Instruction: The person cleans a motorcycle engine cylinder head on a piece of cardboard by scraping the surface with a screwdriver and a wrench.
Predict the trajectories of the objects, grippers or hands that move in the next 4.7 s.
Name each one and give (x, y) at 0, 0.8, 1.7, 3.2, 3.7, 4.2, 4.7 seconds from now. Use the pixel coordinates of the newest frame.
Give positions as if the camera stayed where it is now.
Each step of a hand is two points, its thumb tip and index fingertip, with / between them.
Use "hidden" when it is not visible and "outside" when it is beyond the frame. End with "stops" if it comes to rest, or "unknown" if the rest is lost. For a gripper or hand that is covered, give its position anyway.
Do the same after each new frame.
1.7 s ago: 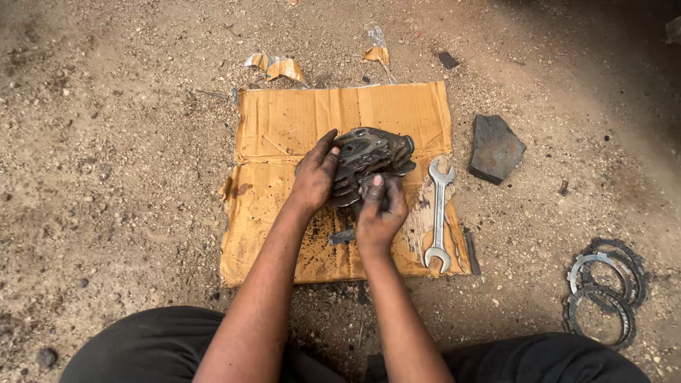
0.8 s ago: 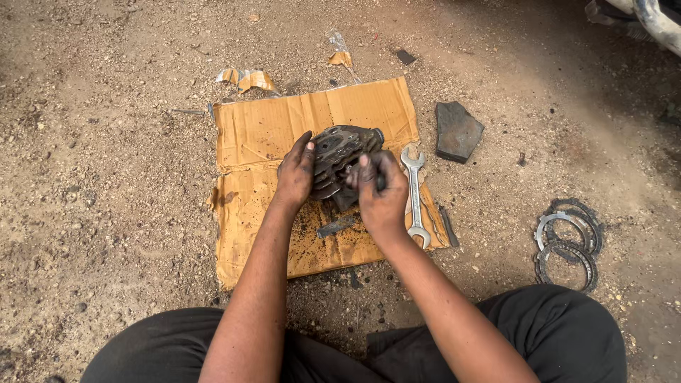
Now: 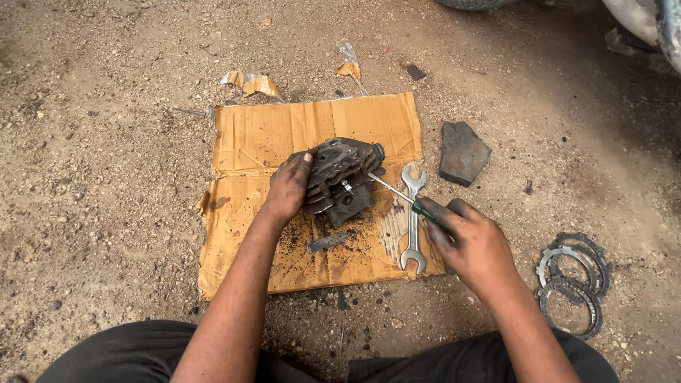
green-handled screwdriver: (416, 205) (385, 219) (361, 221) (367, 216) (365, 222) (408, 206) (399, 203)
left hand: (308, 153)/(312, 151) (320, 161)/(319, 157) (319, 156)/(317, 156) (323, 159)/(320, 153) stops
right hand: (426, 230)/(419, 204) (391, 232)/(384, 219) (374, 245)/(367, 224) (377, 241)/(370, 238) (379, 252)/(366, 243) (419, 215)/(425, 202) (414, 213)/(425, 215)

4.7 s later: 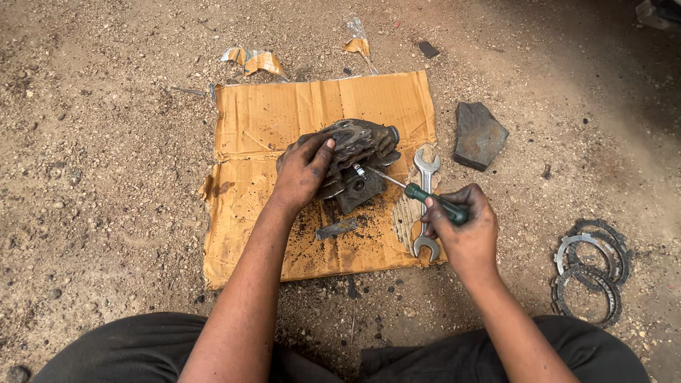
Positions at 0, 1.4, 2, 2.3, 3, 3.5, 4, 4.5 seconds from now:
motorcycle cylinder head: (354, 161) (357, 162) (356, 162) (356, 165) (350, 156) (365, 175) (348, 162) (346, 159)
green-handled screwdriver: (414, 191) (405, 200) (389, 226) (393, 215) (387, 204) (487, 173) (443, 207) (418, 212)
left hand: (332, 143)/(328, 136) (332, 146)/(330, 139) (332, 147)/(331, 141) (320, 138)/(329, 137) (303, 143)/(288, 155) (337, 152)/(306, 112) (312, 146)/(304, 139) (326, 143)/(292, 133)
right hand: (430, 202)/(441, 204) (415, 218)/(412, 197) (395, 245)/(395, 226) (406, 237)/(403, 213) (397, 225)/(390, 203) (496, 198)/(497, 180) (451, 223)/(453, 206) (432, 231)/(425, 210)

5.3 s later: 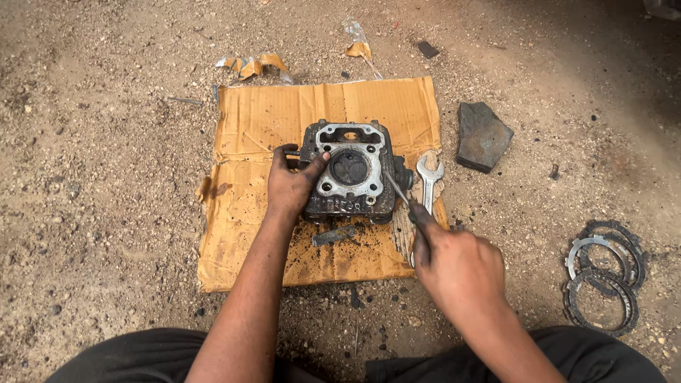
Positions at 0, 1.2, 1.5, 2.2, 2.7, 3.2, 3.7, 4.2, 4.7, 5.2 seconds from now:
motorcycle cylinder head: (349, 171) (353, 177) (350, 182) (355, 178) (353, 173) (355, 159) (352, 176) stops
green-handled screwdriver: (410, 205) (404, 198) (399, 204) (464, 233) (452, 203) stops
thin dark scraper strip: (476, 268) (476, 268) (476, 268) (476, 268) (500, 259) (505, 238) (391, 180) (392, 202) (382, 182) (377, 200)
left hand: (327, 152)/(296, 144) (331, 163)/(284, 158) (333, 172)/(298, 171) (335, 162)/(301, 162) (331, 158)/(311, 160) (329, 151)/(273, 145) (349, 172)/(291, 132) (349, 171)/(300, 138) (350, 174)/(303, 141) (346, 169)/(298, 136)
right hand: (428, 231)/(420, 204) (417, 241)/(416, 200) (406, 233)/(409, 224) (474, 249)/(477, 230) (490, 253)/(511, 253) (501, 246)/(494, 230) (405, 181)/(386, 169) (406, 205)/(397, 188) (403, 192)/(399, 175) (400, 206)/(391, 184)

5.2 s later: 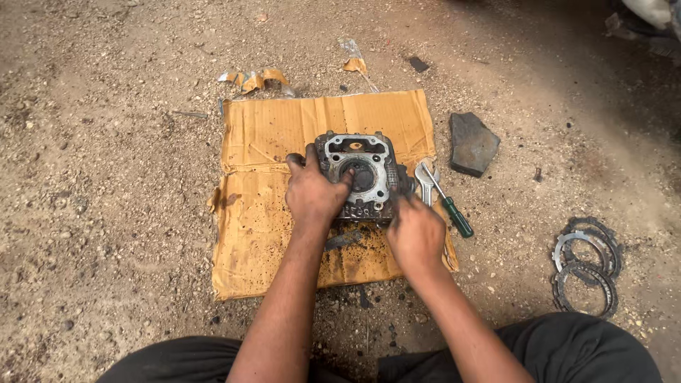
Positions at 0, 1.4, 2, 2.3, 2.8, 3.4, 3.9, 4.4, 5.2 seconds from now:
thin dark scraper strip: (394, 200) (393, 215) (390, 225) (395, 224) (395, 232) (398, 215) (415, 206) (423, 222) hidden
left hand: (352, 172)/(304, 142) (351, 174)/(306, 142) (352, 175)/(306, 142) (354, 176)/(309, 142) (352, 178)/(307, 144) (350, 180)/(304, 149) (333, 181)/(290, 187) (332, 181)/(300, 186) (330, 181)/(296, 182)
right hand: (404, 206)/(395, 186) (411, 229)/(399, 200) (413, 221)/(398, 193) (414, 229)/(398, 204) (409, 242)/(397, 212) (412, 227)/(406, 215) (422, 209)/(417, 191) (414, 220)/(408, 205) (457, 224)/(463, 208)

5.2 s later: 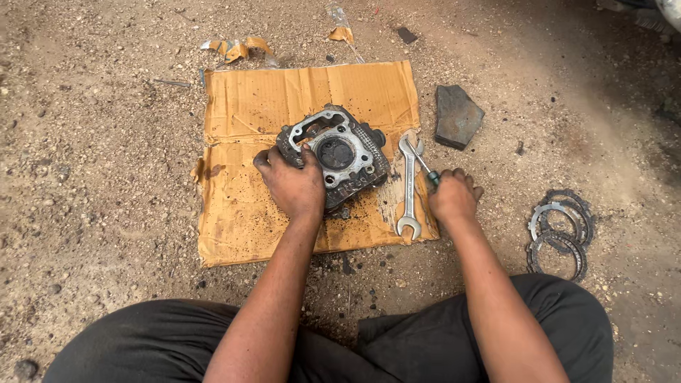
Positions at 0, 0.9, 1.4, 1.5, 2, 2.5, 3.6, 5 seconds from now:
green-handled screwdriver: (431, 174) (396, 199) (383, 210) (384, 200) (387, 195) (396, 214) (404, 213) (407, 233)
left hand: (308, 150)/(274, 152) (308, 149)/(276, 151) (310, 148)/(275, 151) (307, 148)/(272, 152) (309, 150)/(274, 152) (320, 152)/(272, 151) (343, 173)/(268, 153) (322, 167)/(280, 140)
right hand: (434, 194)/(441, 179) (415, 222)/(407, 207) (396, 234)/(385, 201) (406, 228)/(391, 200) (418, 213)/(399, 203) (415, 220)/(392, 204) (395, 230)/(386, 198) (401, 224)/(382, 200)

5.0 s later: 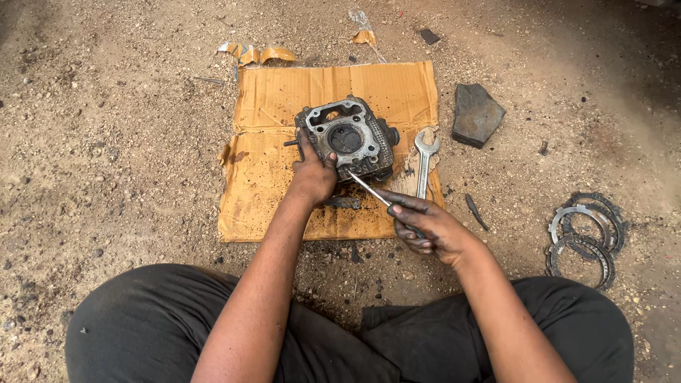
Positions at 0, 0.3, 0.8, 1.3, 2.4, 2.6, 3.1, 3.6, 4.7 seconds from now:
green-handled screwdriver: (389, 205) (383, 197) (409, 188) (375, 191) (374, 184) (374, 186) (401, 180) (400, 185) (354, 159)
left hand: (331, 155)/(295, 130) (333, 153)/(297, 127) (328, 151)/(294, 125) (329, 152)/(293, 126) (328, 152)/(294, 126) (330, 153)/(294, 126) (333, 151)/(297, 123) (319, 149)/(280, 133) (312, 135)/(289, 134)
right hand: (396, 206)/(381, 185) (391, 215)/(389, 195) (406, 213)/(405, 193) (380, 211)/(379, 198) (385, 209)/(379, 195) (382, 209)/(378, 193) (400, 195)/(401, 180) (410, 205)/(405, 177) (358, 181)/(358, 166)

